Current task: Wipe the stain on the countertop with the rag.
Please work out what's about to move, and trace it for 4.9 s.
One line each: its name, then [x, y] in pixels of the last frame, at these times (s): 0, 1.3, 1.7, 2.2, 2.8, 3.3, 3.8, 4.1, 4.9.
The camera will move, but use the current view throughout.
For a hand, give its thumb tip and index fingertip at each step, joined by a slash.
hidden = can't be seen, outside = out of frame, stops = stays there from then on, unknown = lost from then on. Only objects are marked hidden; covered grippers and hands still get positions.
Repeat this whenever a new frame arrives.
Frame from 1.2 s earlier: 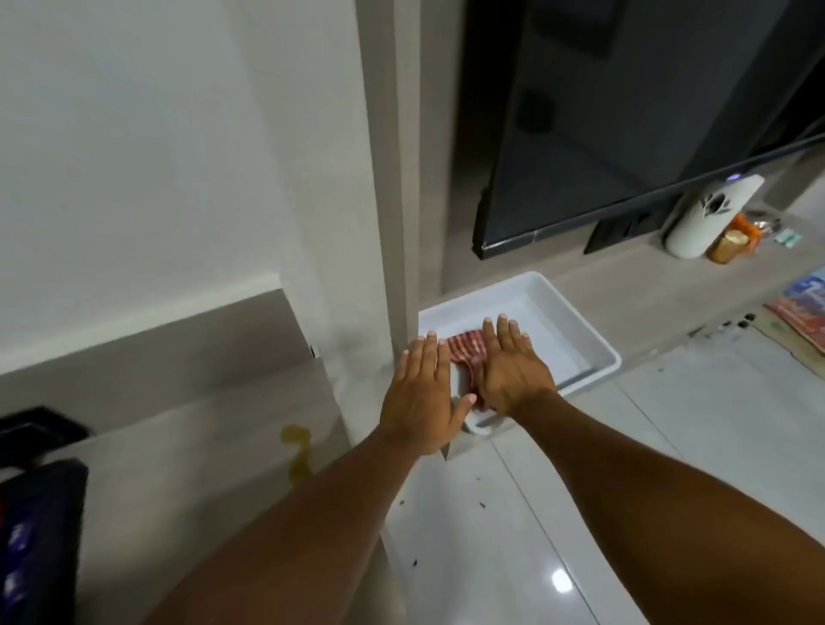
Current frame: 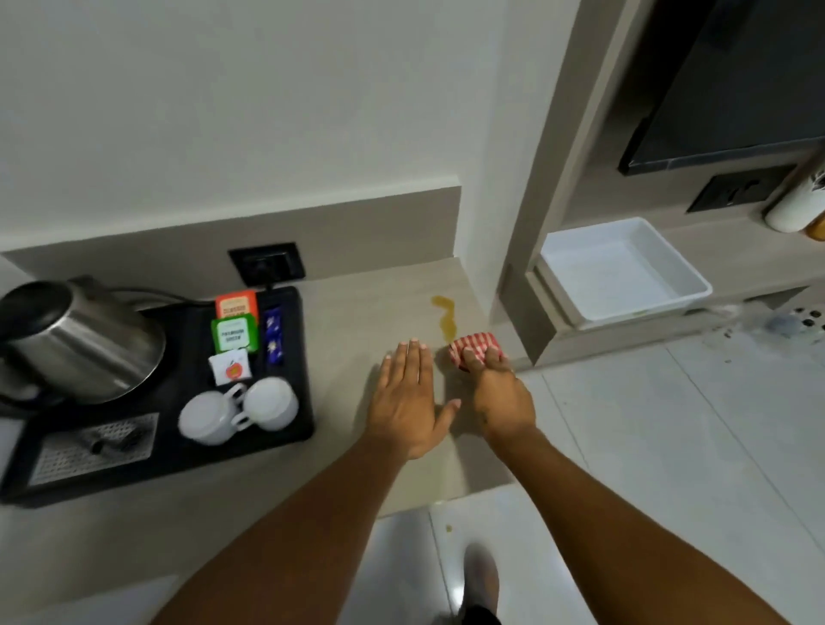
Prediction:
red and white checkered rag: [474, 348] [432, 290] [405, 273] [350, 298] [375, 346] [403, 393] [391, 403] [442, 386] [409, 400]
left hand: [454, 395]/[421, 345] [389, 469]/[352, 412] [390, 467]/[352, 410] [388, 465]/[350, 408] [388, 467]/[349, 411] [388, 472]/[346, 415] [385, 485]/[346, 423] [369, 473]/[346, 422] [369, 451]/[350, 410]
right hand: [474, 386]/[467, 346] [411, 310]/[429, 286] [385, 303]/[397, 272] [345, 325]/[340, 300] [385, 370]/[365, 353] [413, 419]/[392, 393] [395, 432]/[381, 402] [436, 410]/[433, 377] [404, 428]/[400, 394]

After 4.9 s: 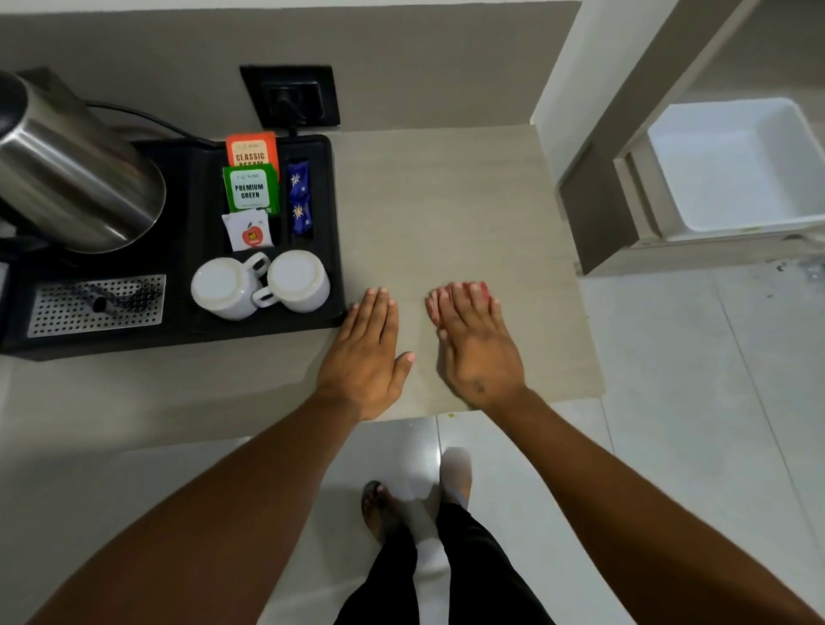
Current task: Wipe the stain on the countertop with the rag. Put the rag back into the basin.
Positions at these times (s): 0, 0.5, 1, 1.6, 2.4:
red and white checkered rag: [460, 299] [432, 176] [450, 163] [534, 280] [683, 153]
left hand: [409, 349]/[389, 300] [410, 351]/[390, 302] [411, 350]/[390, 299] [433, 342]/[400, 296] [674, 186]/[652, 148]
right hand: [451, 329]/[450, 290] [421, 198]/[419, 166] [437, 190]/[430, 160] [521, 304]/[515, 270] [659, 172]/[669, 154]

